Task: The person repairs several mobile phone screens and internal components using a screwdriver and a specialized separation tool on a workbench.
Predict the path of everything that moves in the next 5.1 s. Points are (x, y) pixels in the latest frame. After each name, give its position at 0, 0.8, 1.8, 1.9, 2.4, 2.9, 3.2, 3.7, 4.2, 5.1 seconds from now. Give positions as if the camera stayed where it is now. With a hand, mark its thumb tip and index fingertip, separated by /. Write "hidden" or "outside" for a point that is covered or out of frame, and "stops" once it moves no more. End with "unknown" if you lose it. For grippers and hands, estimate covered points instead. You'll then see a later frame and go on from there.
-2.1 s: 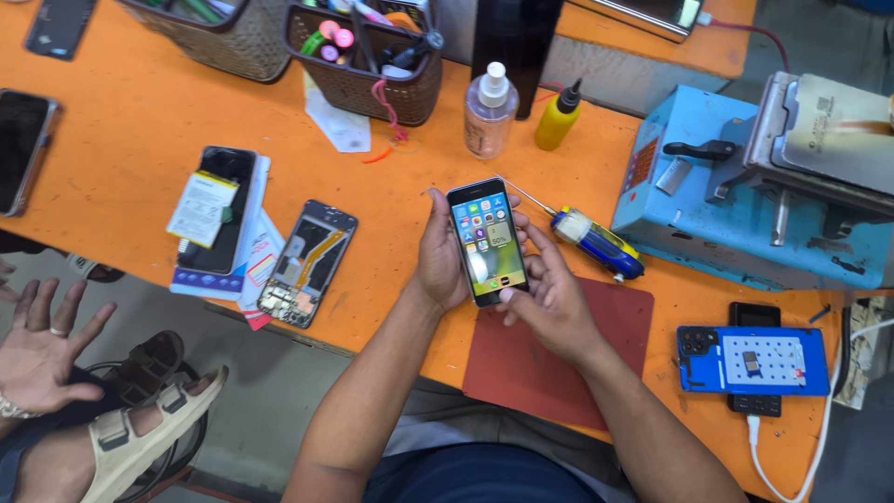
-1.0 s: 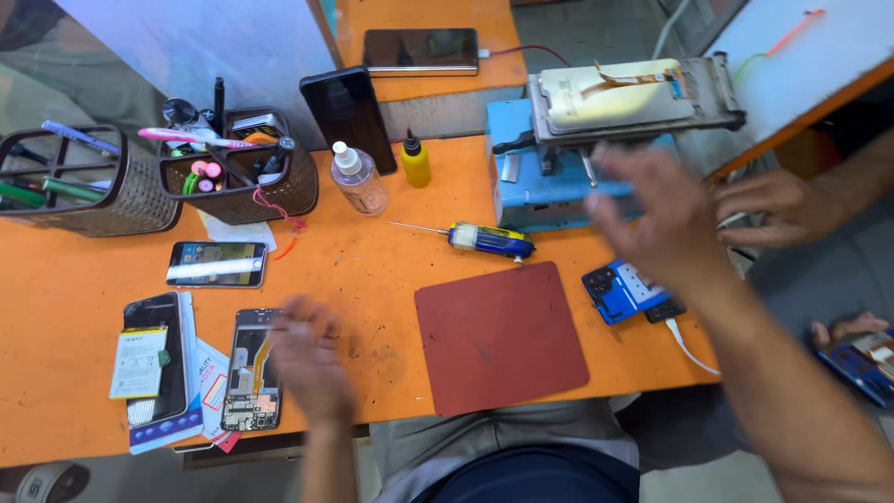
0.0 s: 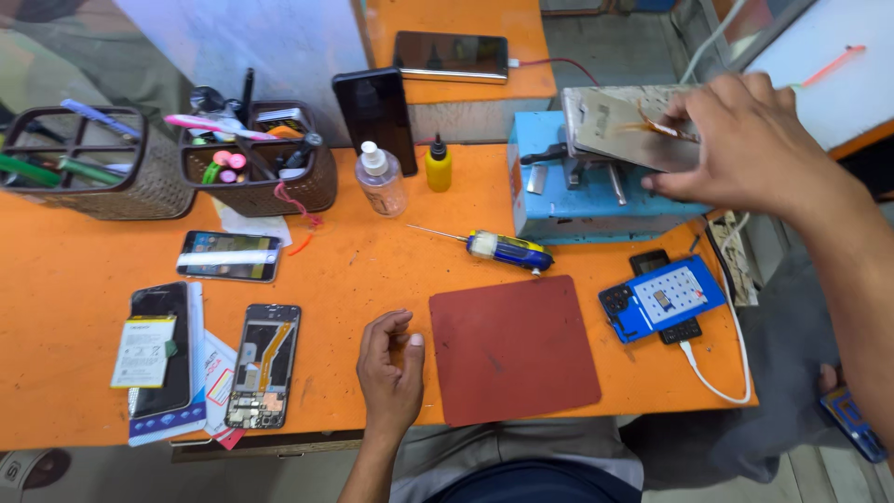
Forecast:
cracked phone display panel: (636, 130) (473, 375) (451, 364) (452, 359) (458, 363) (456, 366) (454, 365) (454, 367) (453, 368) (446, 365)
blue and yellow electric screwdriver-like tool: (504, 250) (504, 250) (525, 355) (523, 375) (506, 385) (503, 386) (503, 386) (503, 388) (504, 390) (504, 399)
left hand: (415, 337)/(408, 318) (409, 355)/(480, 316) (413, 321)/(446, 297) (418, 318)/(448, 293) (426, 328)/(451, 299) (422, 326)/(449, 299) (422, 327)/(449, 300) (422, 329)/(449, 301) (421, 328)/(449, 302) (414, 327)/(439, 297)
right hand: (659, 197)/(675, 120) (496, 377)/(480, 368) (515, 365)/(506, 316) (520, 390)/(509, 335) (500, 400)/(492, 349) (497, 401)/(490, 351) (499, 402)/(489, 352) (501, 404)/(489, 356) (501, 406)/(486, 357) (504, 414)/(483, 366)

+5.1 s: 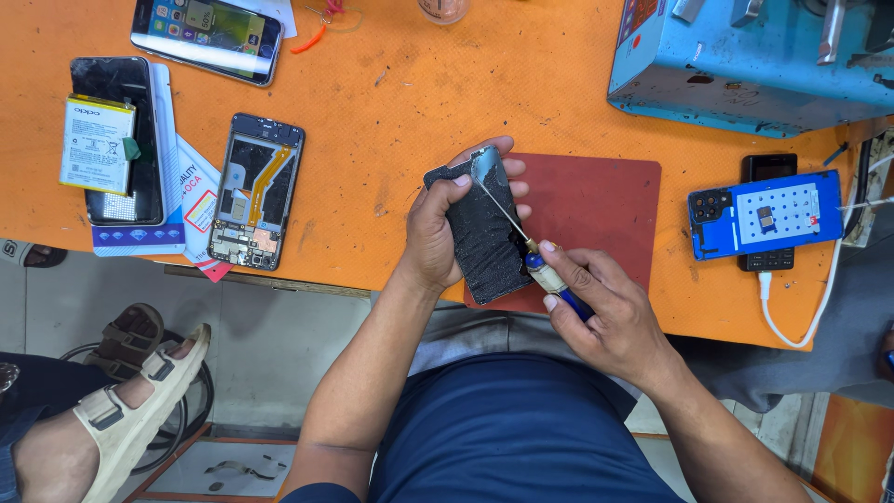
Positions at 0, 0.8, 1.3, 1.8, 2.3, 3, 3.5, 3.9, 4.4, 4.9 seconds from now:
blue and yellow electric screwdriver-like tool: (553, 284) (564, 297) (586, 312) (560, 259) (562, 258) (554, 264) (554, 267) stops
left hand: (465, 179)/(502, 143) (469, 185)/(500, 142) (471, 184)/(506, 144) (481, 183)/(515, 139) (481, 183)/(518, 143) (479, 185)/(513, 141) (477, 186)/(513, 143) (474, 186)/(507, 141) (482, 194)/(512, 142) (442, 161)/(513, 140)
right hand: (551, 300)/(544, 245) (561, 315)/(556, 259) (585, 331)/(579, 278) (555, 277)/(555, 217) (558, 272)/(558, 218) (551, 283)/(546, 228) (550, 285)/(544, 232) (549, 286)/(541, 236) (549, 285)/(543, 232) (544, 285)/(536, 236)

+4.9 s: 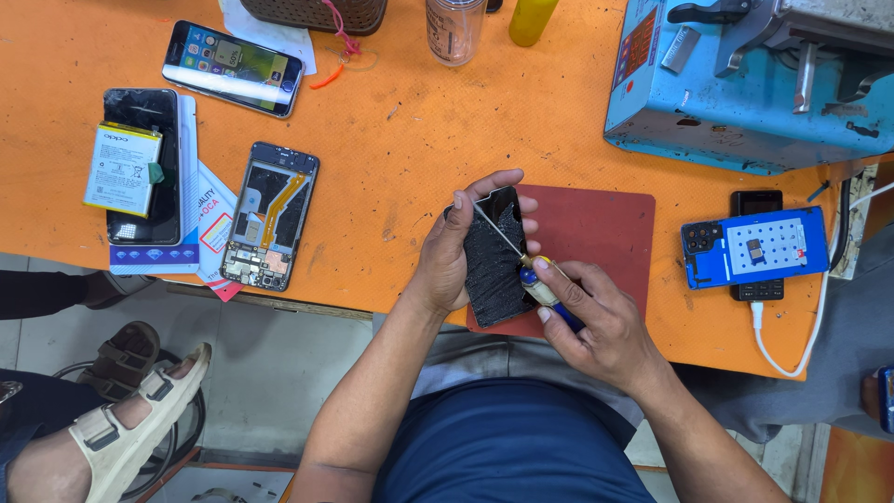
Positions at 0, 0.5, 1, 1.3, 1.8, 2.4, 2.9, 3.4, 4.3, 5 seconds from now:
cracked phone display panel: (493, 257) (494, 256) (492, 261) (505, 267) (510, 263) (510, 263) (510, 263) (510, 263) (518, 272) (522, 321)
blue and yellow electric screwdriver-like tool: (546, 296) (547, 296) (571, 288) (601, 296) (559, 337) (527, 388) (610, 334) (563, 269) (569, 257) (573, 290)
left hand: (450, 194)/(514, 178) (431, 196)/(511, 175) (484, 204)/(514, 176) (524, 218)/(514, 183) (502, 264)/(517, 273) (446, 310)/(460, 319) (451, 374)/(428, 374) (491, 301)/(472, 261) (484, 300)/(475, 268) (467, 265)/(515, 250)
right hand: (543, 312)/(536, 266) (546, 313)/(538, 265) (567, 303)/(574, 252) (594, 315)/(611, 255) (556, 361)/(564, 287) (521, 424)/(519, 338) (601, 352)/(603, 295) (554, 272)/(555, 232) (535, 282)/(557, 220) (547, 326)/(542, 248)

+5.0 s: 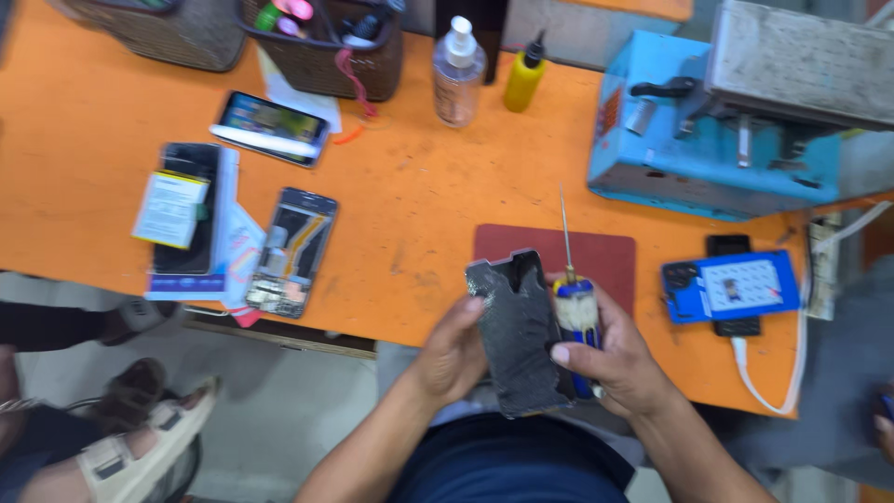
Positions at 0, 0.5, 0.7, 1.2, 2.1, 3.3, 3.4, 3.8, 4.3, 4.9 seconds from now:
cracked phone display panel: (520, 334) (533, 302) (524, 327) (507, 303) (509, 288) stops
blue and yellow electric screwdriver-like tool: (578, 319) (598, 295) (594, 309) (602, 322) (567, 329) (608, 330) stops
left hand: (479, 298)/(523, 285) (457, 349)/(495, 337) (501, 325)/(559, 316) (511, 277)/(515, 216) (505, 247)/(531, 222) stops
right hand: (556, 352)/(549, 282) (571, 326)/(572, 263) (567, 343)/(568, 270) (585, 338)/(593, 279) (567, 345)/(560, 294) (607, 347)/(603, 296) (610, 347)/(603, 296) (612, 349)/(602, 298) stops

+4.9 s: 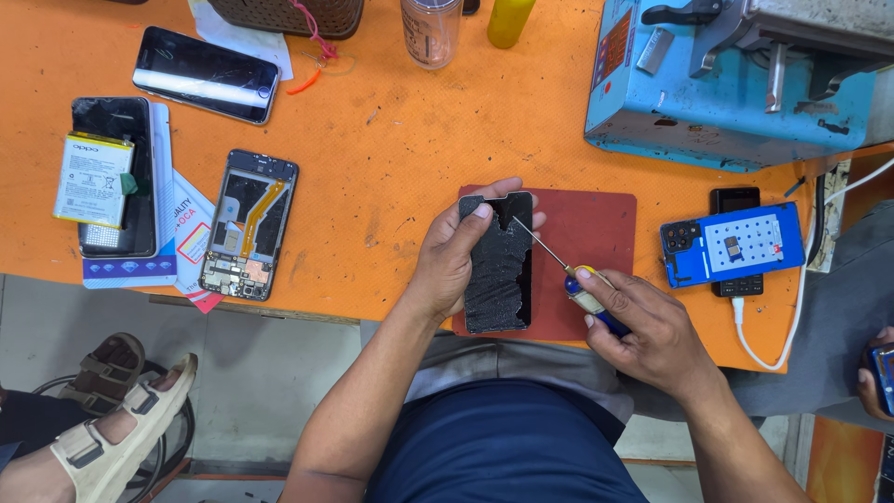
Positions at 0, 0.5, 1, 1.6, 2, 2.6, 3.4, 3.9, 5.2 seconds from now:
blue and yellow electric screwdriver-like tool: (591, 302) (595, 302) (596, 303) (603, 309) (603, 314) (604, 316) (605, 323) (604, 321) (589, 302)
right hand: (592, 320)/(583, 270) (594, 319)/(584, 270) (595, 321)/(586, 272) (604, 325)/(594, 278) (605, 330)/(593, 285) (608, 333)/(595, 286) (611, 340)/(594, 292) (603, 336)/(593, 290) (595, 322)/(578, 273)

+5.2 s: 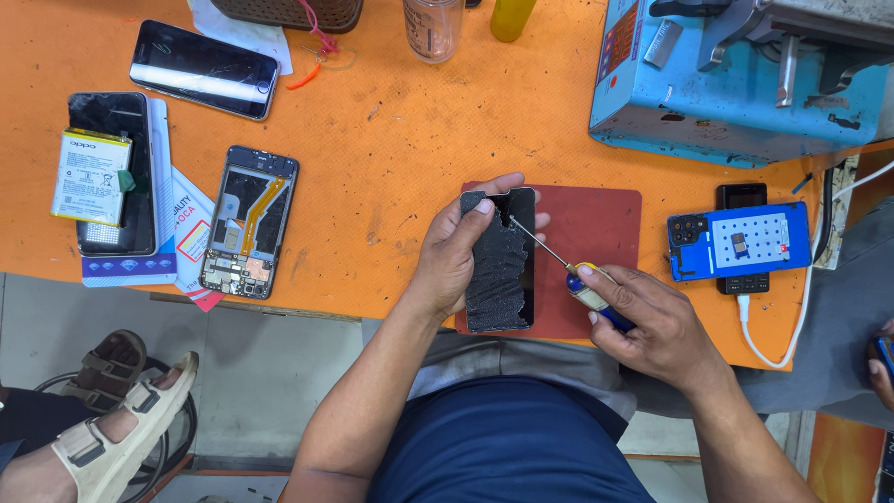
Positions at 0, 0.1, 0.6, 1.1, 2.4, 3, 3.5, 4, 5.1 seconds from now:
blue and yellow electric screwdriver-like tool: (594, 299) (594, 299) (598, 301) (594, 295) (626, 297) (536, 366) (508, 419) (597, 331) (631, 231)
left hand: (489, 200)/(519, 180) (489, 201)/(517, 179) (490, 205)/(518, 182) (488, 196)/(514, 175) (520, 217)/(513, 171) (490, 307)/(501, 306) (395, 367)/(398, 371) (419, 416)/(405, 398) (476, 292)/(473, 260)
right hand: (599, 319)/(584, 270) (598, 318)/(585, 270) (599, 320)/(590, 271) (590, 312)/(588, 266) (617, 313)/(632, 264) (533, 394)/(532, 327) (497, 465)/(486, 370) (573, 353)/(581, 307) (523, 275)/(539, 227)

